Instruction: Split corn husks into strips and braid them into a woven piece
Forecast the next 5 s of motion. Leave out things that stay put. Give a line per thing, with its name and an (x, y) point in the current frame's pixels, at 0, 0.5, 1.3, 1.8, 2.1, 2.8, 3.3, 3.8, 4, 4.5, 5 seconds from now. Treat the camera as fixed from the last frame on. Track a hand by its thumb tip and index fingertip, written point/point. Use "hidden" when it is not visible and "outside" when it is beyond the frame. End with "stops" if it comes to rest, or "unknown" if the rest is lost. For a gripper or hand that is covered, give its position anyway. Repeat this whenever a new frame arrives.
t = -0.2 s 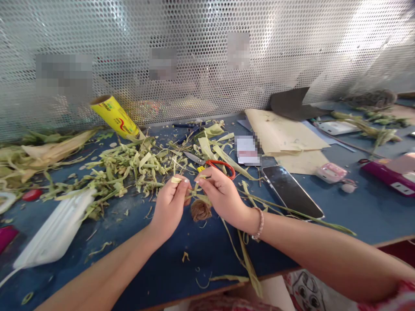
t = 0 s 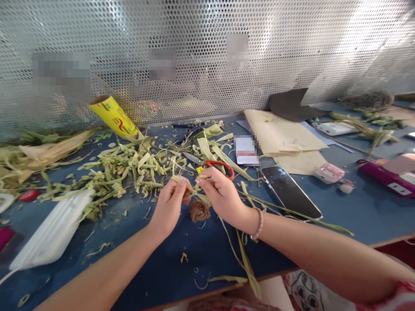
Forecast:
pale green knotted corn husk strips: (192, 190) (190, 194) (193, 195) (191, 198) (193, 197) (195, 196) (192, 195) (197, 197) (193, 191) (190, 178) (200, 173)
left hand: (184, 179)/(189, 191) (190, 183)/(187, 198) (192, 178)/(188, 196) (193, 177)/(186, 195) (188, 182)/(181, 201) (190, 184)/(182, 203) (187, 180)/(182, 200) (195, 190)/(185, 210) (187, 179)/(183, 197) (182, 178)/(185, 180) (199, 188)/(194, 180)
right hand: (199, 181)/(197, 184) (193, 190)/(186, 190) (194, 183)/(192, 190) (192, 192)/(190, 199) (194, 183)/(196, 188) (195, 176)/(199, 183) (197, 177)/(200, 182) (197, 177)/(201, 183) (198, 182)/(202, 184) (201, 169)/(203, 175) (209, 165)/(212, 170)

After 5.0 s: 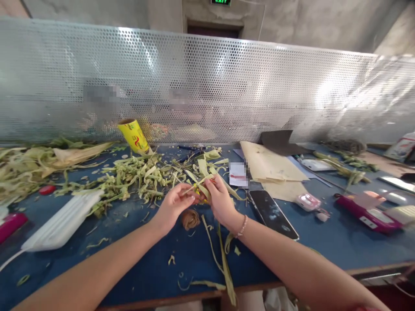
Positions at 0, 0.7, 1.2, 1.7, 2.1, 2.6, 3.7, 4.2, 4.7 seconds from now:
pale green knotted corn husk strips: (197, 185) (191, 190) (194, 188) (192, 190) (191, 189) (189, 190) (191, 195) stops
left hand: (195, 197)/(192, 191) (186, 189)/(188, 190) (190, 197)/(185, 186) (187, 195)/(191, 198) (185, 190)/(184, 198) (185, 190)/(183, 193) (190, 195)/(191, 200) (193, 200)/(190, 202) (193, 199)/(190, 198)
right hand: (205, 179)/(207, 185) (198, 187)/(201, 191) (200, 186)/(203, 186) (194, 193)/(198, 198) (204, 195)/(198, 183) (198, 198)/(188, 197) (193, 202)/(191, 203) (192, 195)/(195, 196) (193, 195)/(196, 194)

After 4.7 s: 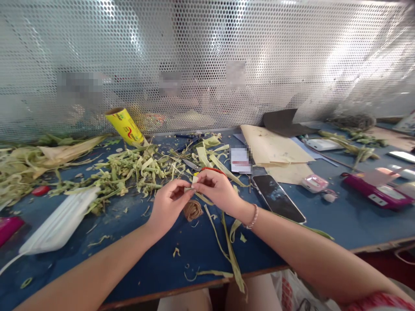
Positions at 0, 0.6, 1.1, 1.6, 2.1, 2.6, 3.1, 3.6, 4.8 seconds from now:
right hand: (193, 186)/(196, 184) (199, 178)/(201, 175) (195, 190)/(189, 190) (197, 187)/(184, 190) (196, 187)/(194, 187) (193, 188)/(195, 183) (197, 186)/(195, 180) (204, 174)/(197, 173) (196, 178)/(192, 186)

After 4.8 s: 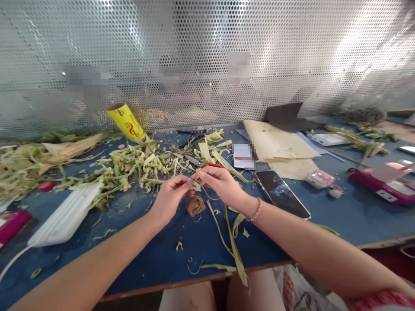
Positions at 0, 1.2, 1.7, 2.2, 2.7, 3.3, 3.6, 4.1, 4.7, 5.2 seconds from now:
left hand: (194, 182)/(194, 186) (193, 185)/(189, 183) (193, 181)/(190, 181) (195, 183)/(194, 182) (192, 180)/(190, 183) (191, 182)/(191, 185) (186, 184)/(188, 188) (181, 187)/(183, 187) (185, 185)/(184, 190) (183, 185)/(183, 191)
right hand: (198, 173)/(194, 181) (196, 178)/(199, 176) (198, 178)/(200, 174) (194, 183)/(201, 178) (197, 173)/(199, 172) (196, 180)/(198, 179) (195, 180)/(198, 181) (195, 188)/(196, 184) (198, 181)/(196, 175) (202, 177)/(200, 171)

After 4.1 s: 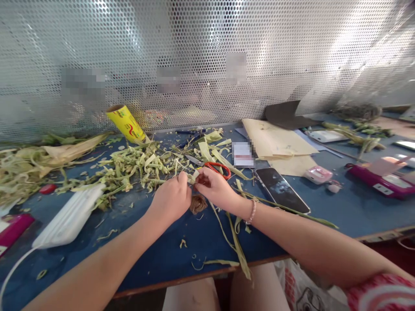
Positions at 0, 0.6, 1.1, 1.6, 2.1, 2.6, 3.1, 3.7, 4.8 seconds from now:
left hand: (183, 186)/(184, 186) (187, 183)/(185, 189) (185, 184)/(185, 190) (186, 185)/(186, 190) (188, 174)/(191, 181) (183, 174)/(184, 180) (181, 167)/(177, 174) (172, 167)/(172, 175) (190, 173)/(187, 182)
right hand: (197, 186)/(197, 182) (200, 179)/(197, 173) (203, 175)/(201, 169) (201, 170)/(204, 177) (200, 171)/(197, 177) (191, 179)/(185, 183) (194, 177)/(189, 179) (195, 173)/(195, 176) (190, 177)/(197, 183)

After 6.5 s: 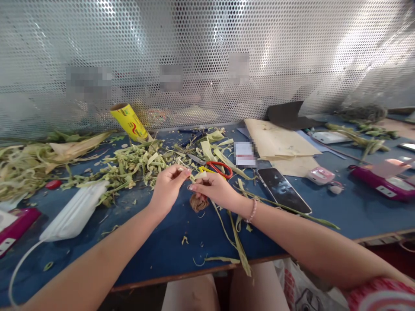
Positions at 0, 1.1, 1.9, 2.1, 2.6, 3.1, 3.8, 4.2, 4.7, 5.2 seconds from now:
pale green knotted corn husk strips: (192, 179) (196, 178) (198, 178) (196, 178) (197, 179) (195, 176) (194, 176) (193, 175) (190, 170) (189, 170)
left hand: (191, 170)/(189, 175) (195, 176)/(193, 180) (193, 174)/(189, 181) (192, 171)/(188, 179) (192, 178)/(188, 183) (190, 170)/(182, 178) (196, 181)/(194, 177) (195, 178)/(194, 179) (195, 177)/(194, 175) (187, 168)/(188, 176)
right hand: (188, 188)/(199, 193) (198, 170)/(204, 182) (202, 165)/(202, 172) (203, 166)/(202, 173) (204, 164)/(204, 172) (202, 168)/(203, 175) (201, 167)/(202, 173) (197, 167)/(199, 173) (194, 167)/(203, 174) (193, 171)/(194, 175)

